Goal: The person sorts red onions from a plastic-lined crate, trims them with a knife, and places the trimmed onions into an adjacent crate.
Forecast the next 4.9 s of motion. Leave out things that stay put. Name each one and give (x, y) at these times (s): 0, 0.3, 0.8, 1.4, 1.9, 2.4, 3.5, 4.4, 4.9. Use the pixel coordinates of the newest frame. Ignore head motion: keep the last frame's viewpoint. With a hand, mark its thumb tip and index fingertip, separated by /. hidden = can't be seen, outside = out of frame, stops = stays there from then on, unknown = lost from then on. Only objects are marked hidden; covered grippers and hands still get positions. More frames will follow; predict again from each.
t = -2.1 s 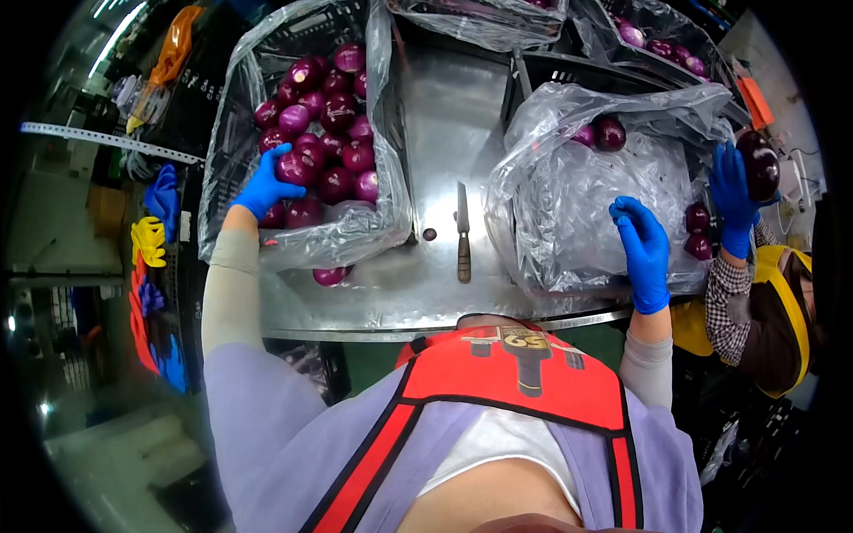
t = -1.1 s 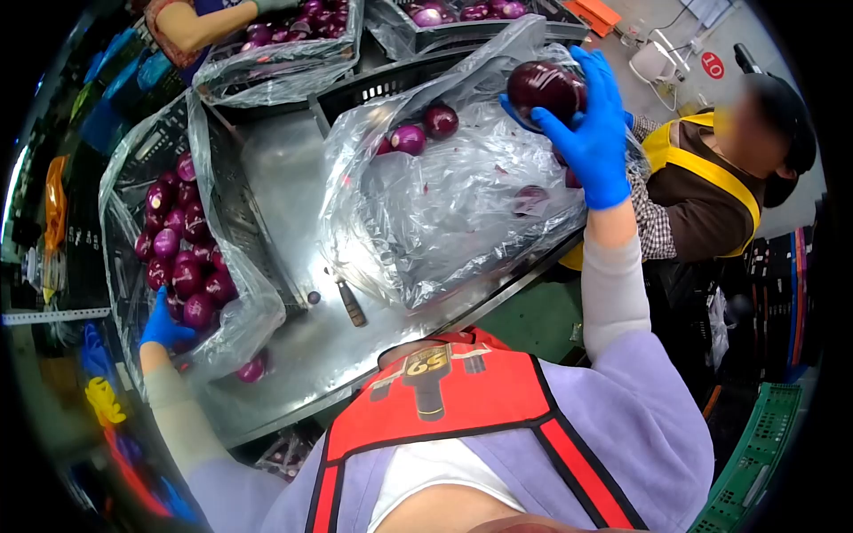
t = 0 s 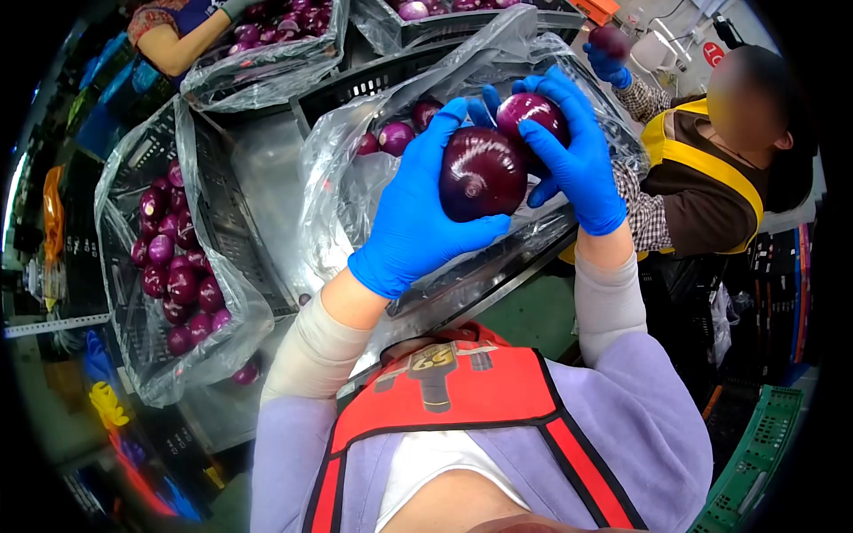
wooden-handled knife: (332, 290) (332, 290) (332, 290) (332, 290) (332, 290) (332, 290) (329, 305) (244, 313) (227, 355)
large dark red onion: (481, 175) (461, 181) (240, 221) (168, 353) (165, 395) (162, 397) (199, 403) (216, 391) (206, 388)
glossy red onion: (530, 125) (518, 134) (487, 153) (260, 216) (181, 279) (205, 273) hidden hidden hidden
left hand: (505, 228)/(463, 109) (483, 229)/(430, 118) (234, 245)/(219, 205) (185, 384)/(172, 337) (193, 411)/(139, 372) (199, 408)/(134, 381) (212, 439)/(174, 363) (235, 430)/(186, 342) (226, 429)/(178, 334)
right hand: (520, 128)/(535, 74) (515, 164)/(511, 94) (537, 110)/(443, 122) (276, 185)/(247, 200) (186, 293)/(161, 252) (209, 270)/(202, 257) (347, 318)/(342, 319) (283, 358)/(273, 329) (268, 348)/(242, 339)

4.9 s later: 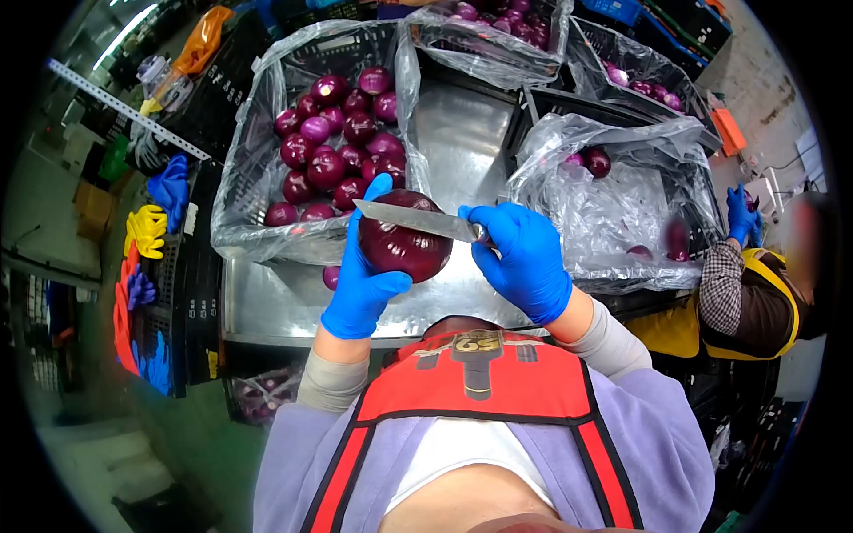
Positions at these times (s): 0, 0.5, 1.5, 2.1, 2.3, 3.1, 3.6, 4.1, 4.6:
wooden-handled knife: (437, 224) (426, 231) (437, 228) (429, 229) (430, 227) (416, 226) (408, 231) (476, 251) (469, 247)
large dark red onion: (405, 237) (405, 236) (405, 249) (397, 247) (398, 247) (396, 246) (402, 256) (388, 228) (329, 109)
left hand: (412, 283)/(384, 180) (410, 282)/(387, 181) (382, 254)/(411, 192) (323, 238)/(391, 193) (353, 272)/(409, 195) (338, 255)/(399, 208) (337, 257)/(406, 212) (342, 251)/(384, 195) (352, 108)/(336, 93)
right hand: (475, 243)/(470, 218) (475, 245)/(461, 221) (478, 246)/(472, 217) (470, 243)/(466, 216) (470, 242)/(465, 215) (464, 236)/(454, 210) (458, 243)/(448, 211) (466, 265)/(473, 238) (504, 309)/(492, 271)

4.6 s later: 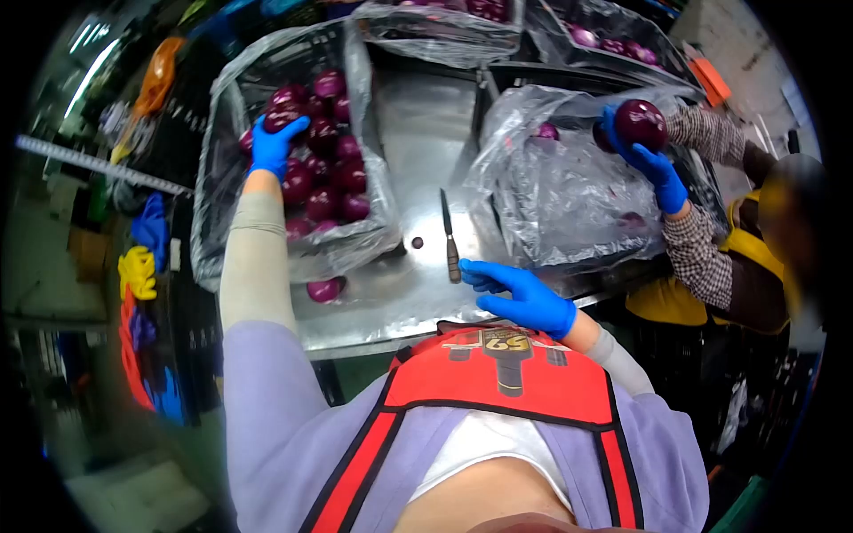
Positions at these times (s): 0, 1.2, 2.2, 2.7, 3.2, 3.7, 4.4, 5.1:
deep red onion: (640, 127) (649, 128) (340, 105) (285, 133) (284, 137) (307, 102) hidden hidden
bright purple onion: (546, 133) (546, 133) hidden hidden hidden (582, 165) (458, 118) (469, 124)
clear plastic crate liner: (580, 184) (580, 184) (568, 179) (564, 206) (570, 205) (582, 175) stops
left hand: (305, 120)/(288, 107) (291, 124)/(245, 102) (358, 130)/(331, 80) (299, 141)/(269, 114) (299, 154)/(267, 120) (316, 119)/(298, 70) (457, 111)/(456, 94) (477, 163)/(433, 54)
right hand: (482, 306)/(466, 267) (618, 156)/(652, 107) (557, 172)/(547, 168) (564, 144)/(565, 149) (544, 144)/(536, 139) (580, 181)/(583, 126) (454, 144)/(471, 73) (474, 136)/(480, 88)

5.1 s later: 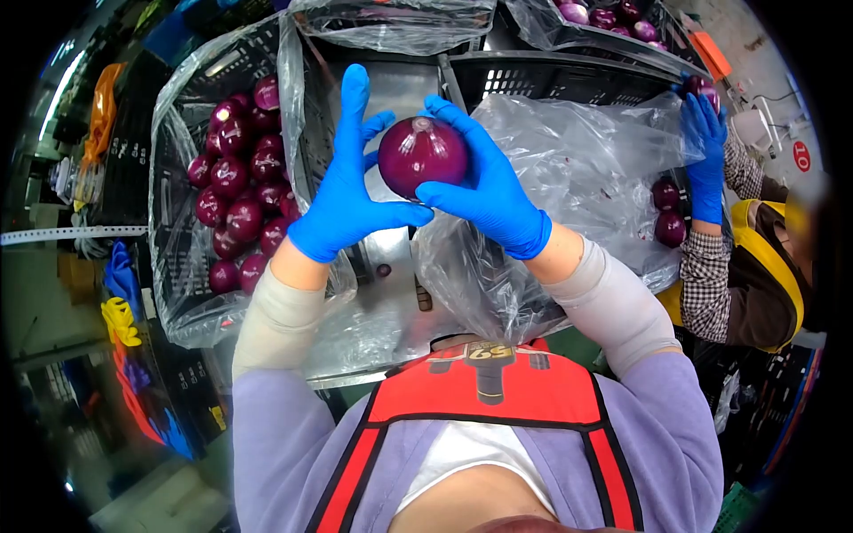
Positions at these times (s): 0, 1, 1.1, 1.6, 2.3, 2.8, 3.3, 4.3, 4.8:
wooden-handled knife: (420, 273) (420, 273) (420, 273) (415, 258) (405, 290) (516, 264) (484, 130) (415, 188) (423, 180)
bright purple onion: (422, 159) (408, 150) (369, 125) (340, 107) (309, 92) (322, 105) (399, 129) (417, 169) (420, 164)
left hand: (433, 219)/(359, 75) (403, 164)/(395, 101) (338, 112)/(369, 98) (285, 101)/(365, 83) (272, 94)/(318, 71) (313, 117)/(316, 88) (430, 172)/(377, 79) (436, 224)/(406, 113) (440, 223)/(406, 108)
right hand: (423, 195)/(435, 108) (419, 205)/(436, 103) (443, 180)/(463, 92) (401, 307)/(405, 282) (412, 337)/(413, 311) (513, 354)/(496, 315) (512, 170)/(516, 138) (480, 197)/(482, 174) (486, 193)/(482, 164)

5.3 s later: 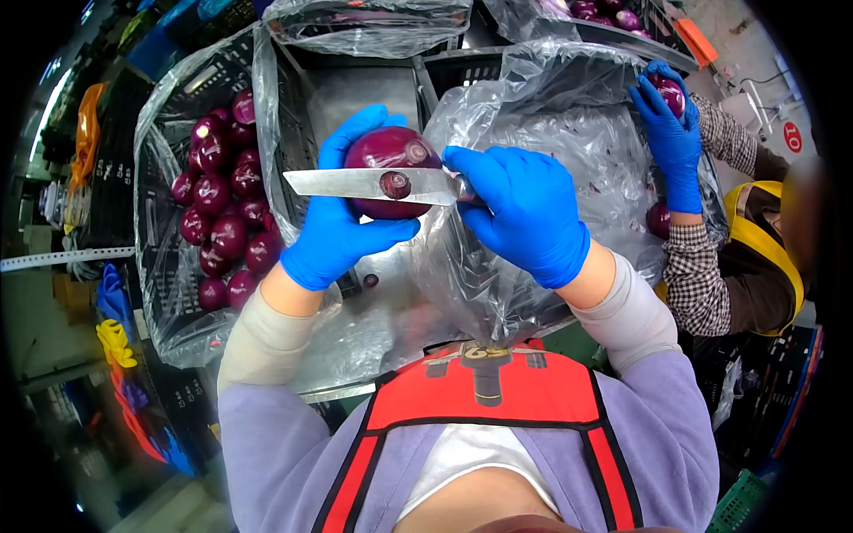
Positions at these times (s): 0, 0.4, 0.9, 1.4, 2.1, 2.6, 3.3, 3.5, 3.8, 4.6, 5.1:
wooden-handled knife: (397, 185) (399, 185) (405, 176) (419, 168) (410, 172) (397, 178) (394, 188) (396, 188) (392, 191) (392, 190) (388, 200)
bright purple onion: (393, 172) (390, 173) (386, 173) (385, 178) (392, 184) (393, 183) (393, 189) (390, 189) stops
right hand: (474, 200)/(448, 158) (458, 193)/(450, 165) (465, 188)/(454, 154) (477, 183)/(464, 143) (468, 191)/(456, 147) (462, 191)/(446, 149) (459, 192)/(447, 158) (474, 196)/(441, 149) (470, 199)/(436, 149) stops

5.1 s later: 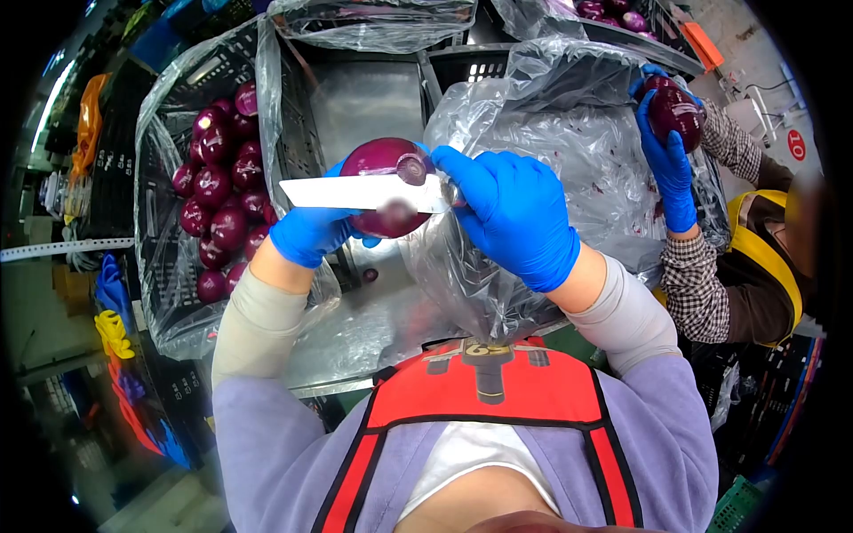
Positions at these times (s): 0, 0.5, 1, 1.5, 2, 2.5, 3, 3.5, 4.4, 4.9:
wooden-handled knife: (389, 193) (387, 192) (471, 122) (424, 213) (418, 284) (427, 315) stops
bright purple onion: (388, 187) (392, 191) (350, 143) (203, 117) (201, 141) (219, 260) (235, 256) (236, 276) hidden hidden
dark red onion with pale tip: hidden hidden hidden hidden hidden hidden hidden hidden (536, 139) (506, 218)
clear plastic crate liner: (565, 187) (565, 187) (565, 187) (565, 187) (565, 187) (565, 187) (553, 192) (525, 197) (536, 214) (563, 231)
left hand: (382, 188)/(398, 158) (377, 184)/(399, 161) (356, 197)/(345, 87) (168, 139)/(229, 86) (201, 136)/(200, 121) (223, 281)/(215, 236) (246, 277)/(228, 236) (231, 277)/(215, 246) (322, 246)/(298, 211) (463, 304)/(441, 228)
right hand: (470, 199)/(439, 148) (469, 200)/(435, 146) (470, 163)/(459, 132) (417, 240)/(405, 240) (422, 314)/(429, 279) (404, 368)/(391, 340) (440, 228)/(435, 219) (520, 140)/(527, 138) (534, 166)/(523, 126) (523, 277)/(495, 146)

